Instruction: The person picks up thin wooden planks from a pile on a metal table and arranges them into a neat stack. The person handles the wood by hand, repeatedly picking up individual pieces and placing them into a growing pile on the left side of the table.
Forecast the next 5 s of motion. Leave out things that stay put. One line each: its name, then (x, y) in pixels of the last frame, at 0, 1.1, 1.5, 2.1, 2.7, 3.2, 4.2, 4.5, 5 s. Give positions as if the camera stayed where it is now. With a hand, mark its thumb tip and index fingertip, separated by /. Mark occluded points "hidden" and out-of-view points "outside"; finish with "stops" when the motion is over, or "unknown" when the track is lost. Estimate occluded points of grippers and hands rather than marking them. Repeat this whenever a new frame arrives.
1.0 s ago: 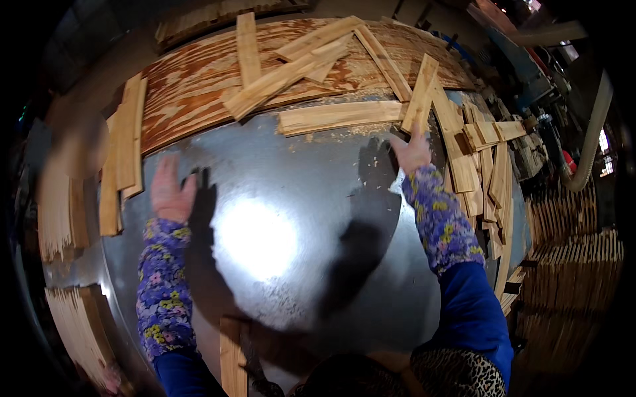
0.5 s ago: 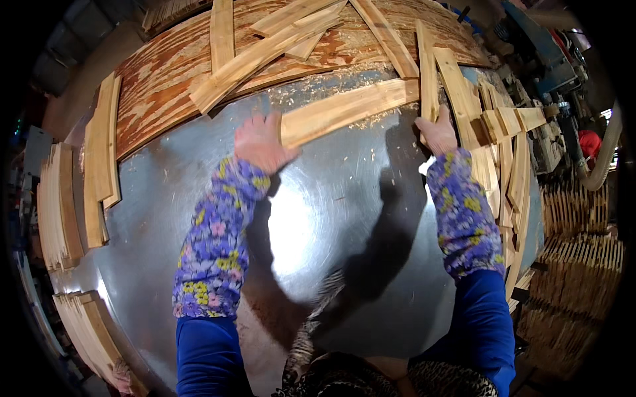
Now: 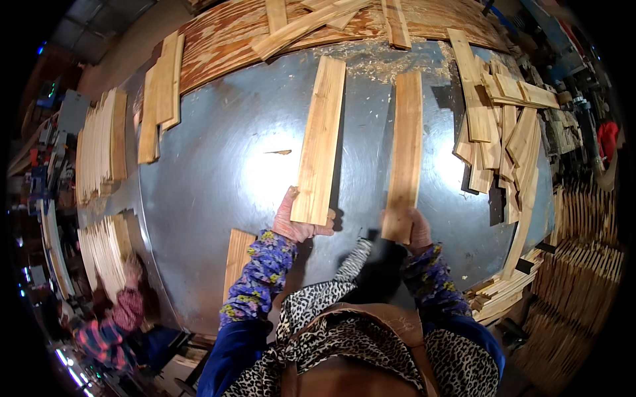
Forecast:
wide light wooden plank: (320, 139) (326, 232) (326, 232) (325, 223) (326, 247) (327, 234) (246, 311) stops
thin brownish wooden plank: (405, 154) (358, 225) (358, 231) (333, 231) (314, 260) (330, 242) (244, 314) stops
stacked pair of thin wooden planks: (237, 268) (237, 297) (235, 293) (248, 333) (231, 317) (237, 319) (235, 358) (240, 377) outside
left hand: (290, 184)/(325, 191) (257, 305)/(234, 304) (245, 313)/(219, 308) (267, 332)/(269, 328) (275, 315)/(258, 300) (282, 323)/(254, 320) (270, 352)/(270, 346) (268, 366)/(269, 357) outside
right hand: (405, 210)/(391, 199) (370, 275)/(378, 243) (365, 266)/(384, 240) (348, 252)/(359, 235) (330, 270)/(343, 258) (326, 262)/(346, 231) (275, 297)/(262, 278) (286, 287)/(276, 269) (272, 280)/(260, 268)

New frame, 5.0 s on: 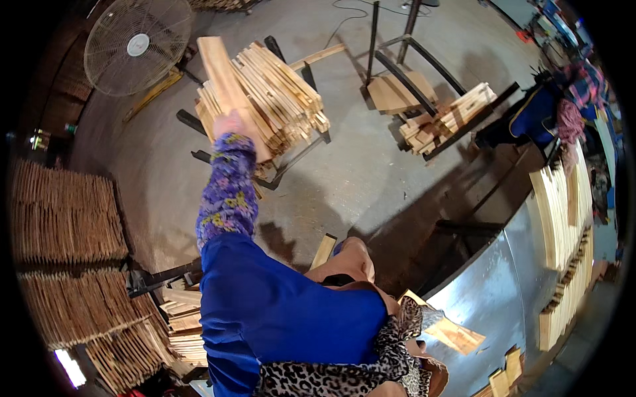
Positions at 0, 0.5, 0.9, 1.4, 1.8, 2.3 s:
wide light wooden plank: (447, 336) (447, 336) (447, 336) (447, 336) (447, 336) (477, 298)
thin brownish wooden plank: (450, 331) (450, 331) (450, 331) (450, 331) (450, 331) (472, 298)
stacked pair of thin wooden planks: (232, 97) (219, 126) hidden hidden hidden hidden
left hand: (249, 118)/(242, 122) (222, 142)/(217, 146) (233, 131)/(223, 127) (360, 227)/(364, 208) (376, 201)/(385, 183) (426, 276)/(454, 262)
right hand: (420, 322)/(430, 320) (429, 322)/(437, 322) (418, 340)/(424, 340) (412, 334)/(419, 338) (409, 328)/(417, 336) (390, 358)/(388, 379)

